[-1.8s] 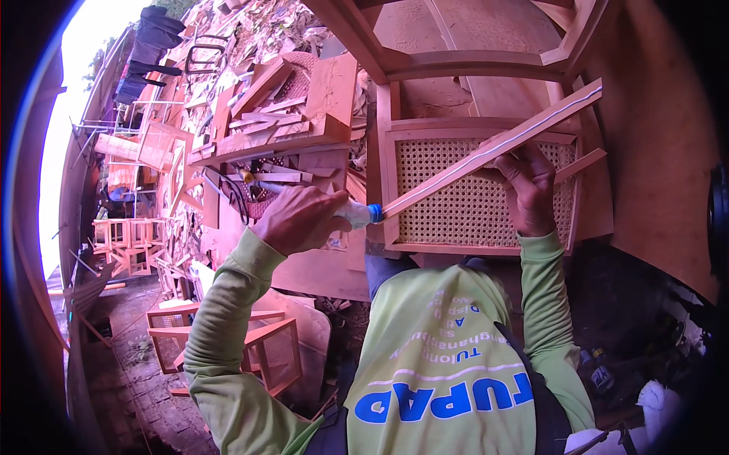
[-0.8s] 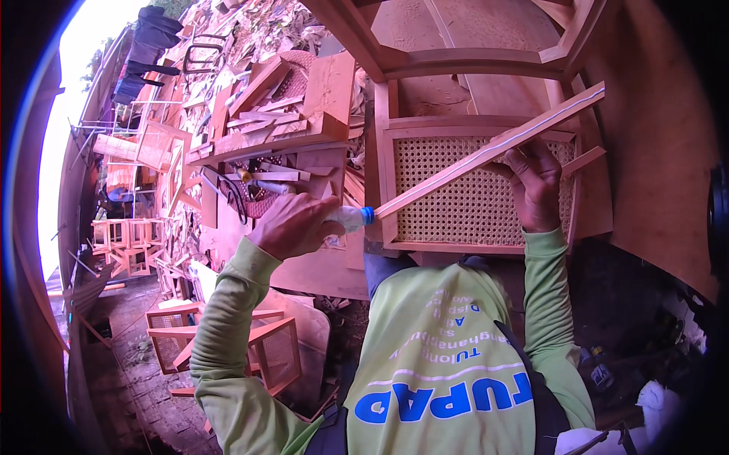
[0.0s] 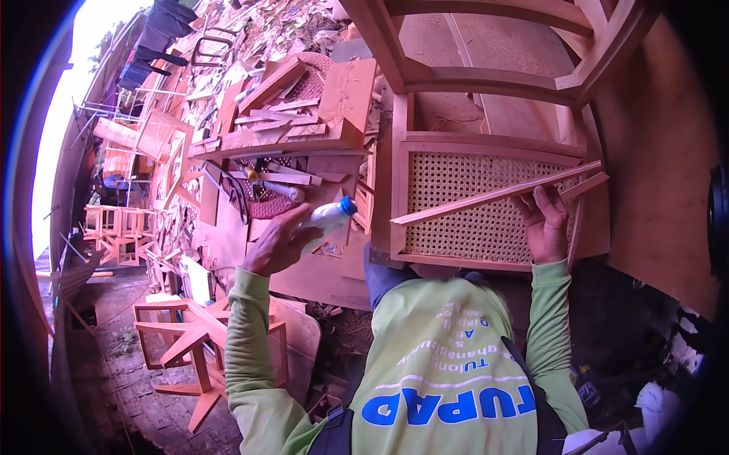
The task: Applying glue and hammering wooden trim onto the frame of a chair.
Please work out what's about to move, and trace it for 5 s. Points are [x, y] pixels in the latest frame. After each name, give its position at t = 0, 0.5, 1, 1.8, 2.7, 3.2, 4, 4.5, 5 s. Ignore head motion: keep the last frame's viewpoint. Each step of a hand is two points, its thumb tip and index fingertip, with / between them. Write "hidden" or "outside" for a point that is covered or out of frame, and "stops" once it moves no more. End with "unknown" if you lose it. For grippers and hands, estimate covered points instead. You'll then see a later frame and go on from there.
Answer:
white glue bottle with blue cap: [325, 217] [351, 233] [358, 231] [317, 229] [309, 209] [313, 214] stops
long wooden trim strip: [497, 195] [495, 189] [498, 189] [506, 212] [522, 244] [516, 237] [513, 238] [504, 262] [499, 256]
left hand: [319, 234]/[315, 217] [339, 248]/[339, 228] [348, 244]/[346, 227] [309, 234]/[316, 216] [350, 213]/[348, 201] [468, 272]/[470, 265] [488, 246]/[496, 233] [485, 267]/[487, 260] [484, 261]/[486, 251]
right hand: [539, 192]/[538, 181] [533, 185]/[533, 175] [532, 185]/[532, 173] [545, 209]/[545, 198] [555, 245]/[554, 236] [529, 243]/[531, 236] [537, 239]/[533, 239] [531, 274]/[531, 259] [528, 261]/[525, 248]

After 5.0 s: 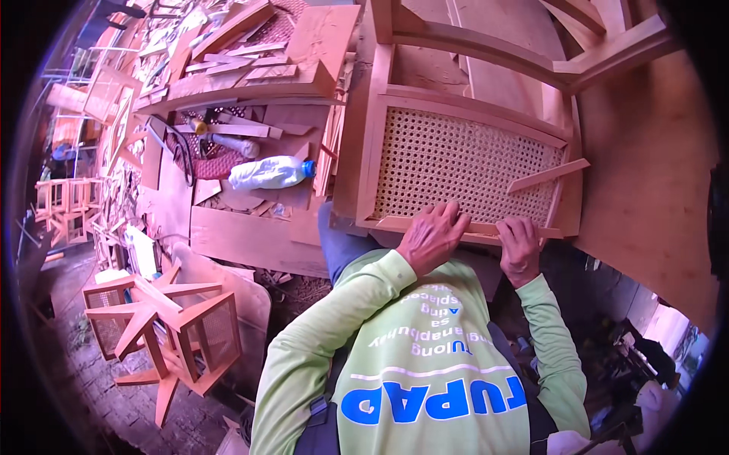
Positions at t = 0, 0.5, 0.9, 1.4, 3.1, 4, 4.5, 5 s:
long wooden trim strip: [473, 229] [464, 226] [462, 226] [461, 229] [456, 232] [461, 231] [453, 227] [461, 230]
left hand: [457, 233]/[459, 222] [445, 228]/[448, 219] [441, 228]/[446, 217] [436, 230]/[442, 218] [358, 189]/[343, 180] [353, 183]/[339, 175] [373, 184]/[353, 177] [377, 174]/[357, 164]
right hand: [502, 237]/[501, 223] [492, 235]/[489, 221] [489, 234]/[487, 221] [485, 238]/[482, 225] [469, 242]/[466, 231] [463, 244]/[475, 225] [473, 241]/[484, 224] [475, 240]/[484, 224]

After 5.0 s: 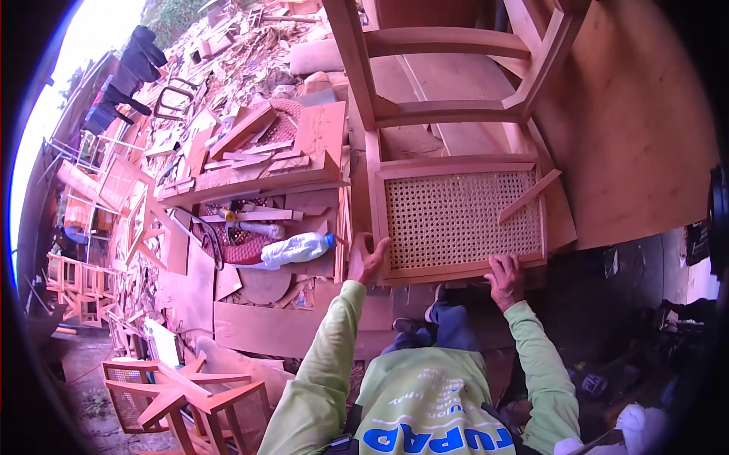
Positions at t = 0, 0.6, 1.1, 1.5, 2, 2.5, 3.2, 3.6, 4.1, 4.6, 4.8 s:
white glue bottle with blue cap: [296, 248] [296, 248] [296, 248] [296, 248] [316, 254] [345, 263] [368, 254] [372, 245] stops
short wooden trim strip: [530, 196] [530, 196] [533, 207] [527, 205] [481, 239] [435, 246] [397, 274] [391, 278] [392, 279] [392, 283] [391, 286]
left hand: [389, 239]/[371, 236] [378, 222]/[369, 227] [369, 279]/[353, 255] [307, 263]/[303, 227] [346, 213]/[355, 189] [316, 271]/[326, 225] [366, 264]/[365, 238] [365, 258]/[360, 237] stops
right hand: [488, 276]/[491, 258] [498, 255]/[511, 241] [536, 186]/[560, 182] [533, 195]/[533, 196] [480, 235]/[481, 225] [434, 249]/[435, 229] [395, 286]/[393, 272] [390, 291]/[388, 278] stops

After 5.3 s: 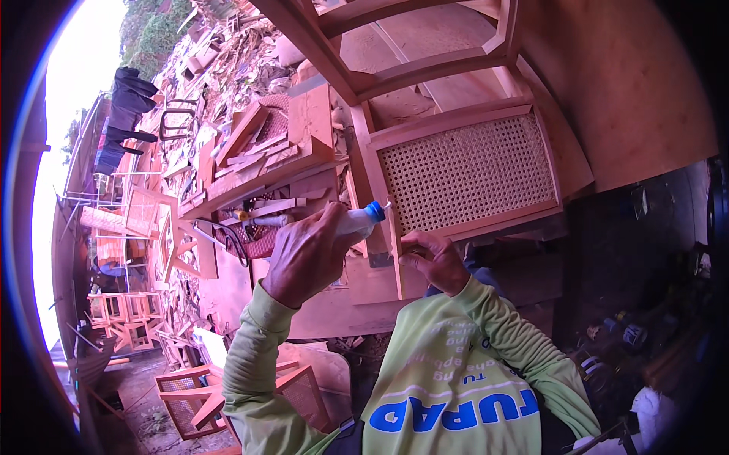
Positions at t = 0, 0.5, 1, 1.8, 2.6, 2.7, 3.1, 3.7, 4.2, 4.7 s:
white glue bottle with blue cap: [354, 224] [359, 221] [359, 233] [358, 227] [359, 249] [359, 250] [358, 259] [357, 269] [355, 275] [355, 281]
short wooden trim strip: [395, 251] [394, 250] [392, 247] [384, 248] [385, 249] [386, 250] [387, 245] [394, 233] [398, 222] [403, 213]
left hand: [355, 236]/[344, 220] [357, 235]/[349, 214] [359, 246]/[346, 229] [355, 240]/[347, 225] [351, 259]/[344, 246] [351, 260]/[342, 248] [351, 270]/[342, 258] [351, 279]/[343, 265] [349, 283]/[343, 271] [349, 290]/[341, 278]
right hand: [400, 261]/[396, 248] [399, 260]/[393, 247] [397, 257]/[391, 247] [388, 262]/[383, 249] [389, 262]/[382, 250] [390, 262]/[383, 252] [393, 258]/[385, 251] [397, 246]/[390, 237] [401, 234]/[393, 221] [407, 226]/[399, 214]

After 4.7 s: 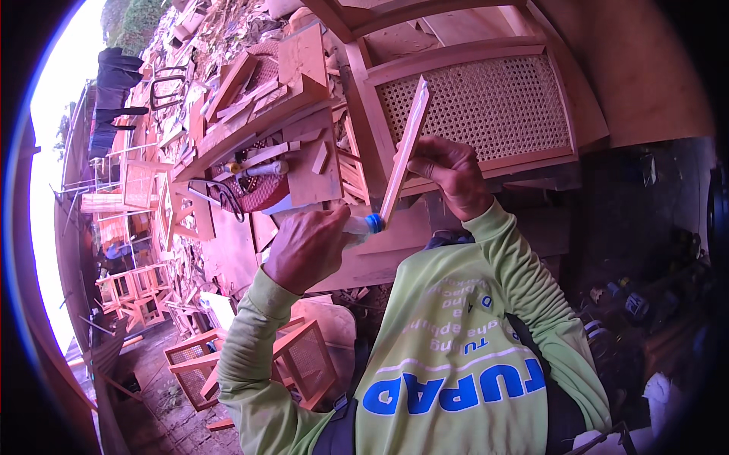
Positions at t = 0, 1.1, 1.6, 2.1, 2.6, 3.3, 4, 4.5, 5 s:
white glue bottle with blue cap: [354, 227] [321, 209] [286, 195] [234, 85] [278, 78] [271, 69] stops
short wooden trim strip: [406, 150] [420, 161] [482, 158] [502, 133] [541, 154] [575, 119] [558, 97] stops
left hand: [348, 238]/[338, 225] [321, 209]/[316, 189] [286, 182]/[289, 168] [236, 83]/[237, 68] [277, 79]/[289, 62] [382, 60]/[374, 36] [499, 64]/[498, 48] stops
right hand: [411, 164]/[401, 151] [436, 158]/[424, 145] [502, 151]/[493, 136] [519, 125]/[508, 112] [555, 151]/[553, 132] [577, 122]/[581, 112] [561, 114]/[567, 104] [555, 108]/[561, 99] [555, 107]/[561, 98]

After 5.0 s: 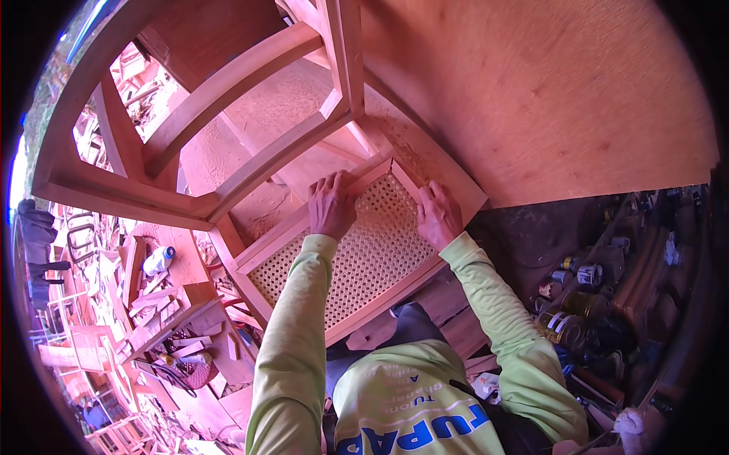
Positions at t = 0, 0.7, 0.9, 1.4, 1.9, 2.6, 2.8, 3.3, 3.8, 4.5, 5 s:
left hand: [353, 192]/[349, 174] [355, 191]/[348, 173] [384, 231]/[372, 206] [412, 284]/[415, 267] [415, 284]/[413, 268] [416, 282]/[414, 271] [417, 283]/[415, 270] [417, 284]/[415, 270] [417, 283]/[415, 273] [415, 283]/[414, 272] [410, 283]/[411, 270]
right hand: [422, 208]/[425, 198] [418, 205]/[422, 195] [420, 203]/[423, 195] [423, 197]/[427, 191] [425, 194]/[427, 189] [423, 197]/[428, 190] [423, 196]/[428, 190] [423, 197]/[426, 192] [421, 198]/[425, 190] [426, 210]/[432, 195] [432, 226]/[435, 211]

